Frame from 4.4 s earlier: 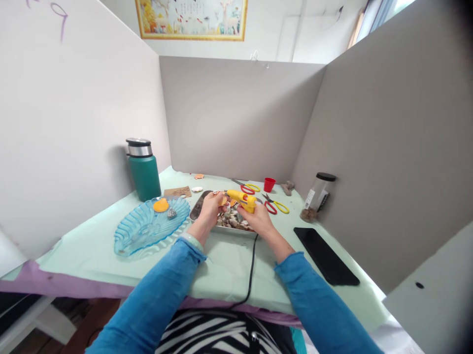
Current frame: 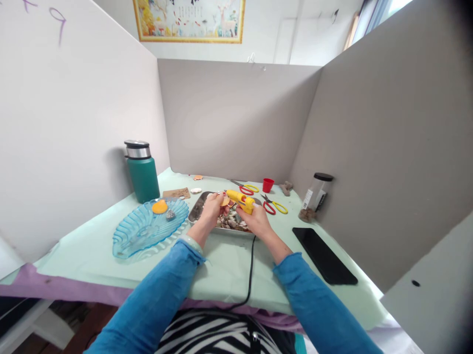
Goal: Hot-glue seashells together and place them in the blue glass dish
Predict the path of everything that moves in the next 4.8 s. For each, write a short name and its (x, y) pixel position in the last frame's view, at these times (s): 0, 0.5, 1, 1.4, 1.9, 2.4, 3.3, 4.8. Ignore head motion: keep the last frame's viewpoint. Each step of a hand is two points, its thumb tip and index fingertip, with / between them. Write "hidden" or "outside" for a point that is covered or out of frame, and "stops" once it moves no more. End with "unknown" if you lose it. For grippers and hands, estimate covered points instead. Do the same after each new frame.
yellow hot glue gun: (242, 200) (241, 201) (241, 201) (241, 200) (242, 201) (254, 194) stops
pale orange seashell piece: (225, 201) (225, 201) (225, 201) (226, 201) (227, 202) (235, 206) stops
left hand: (228, 192)/(227, 198) (228, 191)/(226, 199) (227, 196)/(224, 196) (228, 197)/(227, 199) (229, 196)/(227, 198) (238, 201)/(234, 204) (241, 200)/(239, 206) (236, 193)/(237, 198)

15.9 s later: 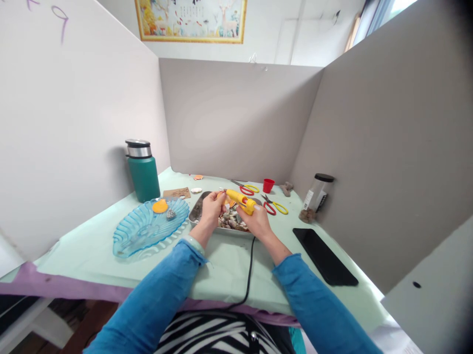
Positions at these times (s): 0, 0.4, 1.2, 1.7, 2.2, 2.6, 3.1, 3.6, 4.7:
yellow hot glue gun: (242, 201) (242, 201) (245, 199) (256, 194) (255, 194) (254, 194) (255, 195) (258, 193) (239, 125)
pale orange seashell piece: (225, 201) (225, 201) (227, 199) (237, 204) (236, 207) (235, 207) (235, 207) (232, 204) (211, 169)
left hand: (229, 192)/(226, 195) (229, 190)/(225, 196) (229, 191)/(227, 197) (241, 198)/(238, 199) (236, 194)/(239, 198) (236, 195)/(239, 201) (237, 194)/(239, 201) (231, 192)/(237, 196) (210, 163)/(212, 164)
right hand: (238, 206)/(240, 209) (239, 206)/(240, 209) (240, 204)/(242, 208) (247, 199)/(246, 203) (245, 200)/(245, 205) (244, 200)/(244, 204) (244, 201)/(244, 204) (246, 197)/(248, 205) (229, 131)/(230, 134)

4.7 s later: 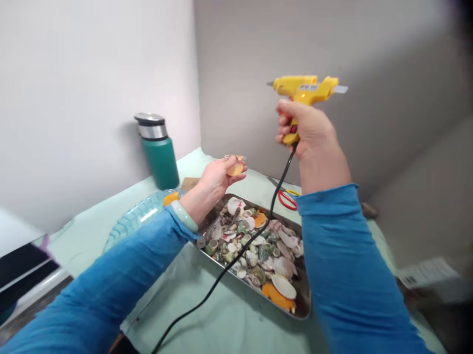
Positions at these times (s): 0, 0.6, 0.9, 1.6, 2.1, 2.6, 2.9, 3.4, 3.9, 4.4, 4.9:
yellow hot glue gun: (305, 94) (297, 130) (365, 177) (293, 218) (277, 232) (275, 232) (276, 233) (288, 224) (282, 231) (283, 230) (278, 231)
pale orange seashell piece: (236, 168) (252, 158) (252, 166) (252, 194) (251, 219) (250, 221) (251, 220) (261, 211) (256, 214) stops
left hand: (237, 158)/(240, 161) (250, 150)/(253, 155) unknown
right hand: (279, 107)/(281, 113) (284, 134)/(279, 137) (335, 179)/(344, 186) (270, 222)/(276, 225) (260, 240)/(263, 241) (260, 239)/(264, 238) (260, 241)/(264, 239) (270, 232)/(274, 239) (265, 238)/(269, 238) (269, 237)/(273, 236) (270, 238)/(273, 233)

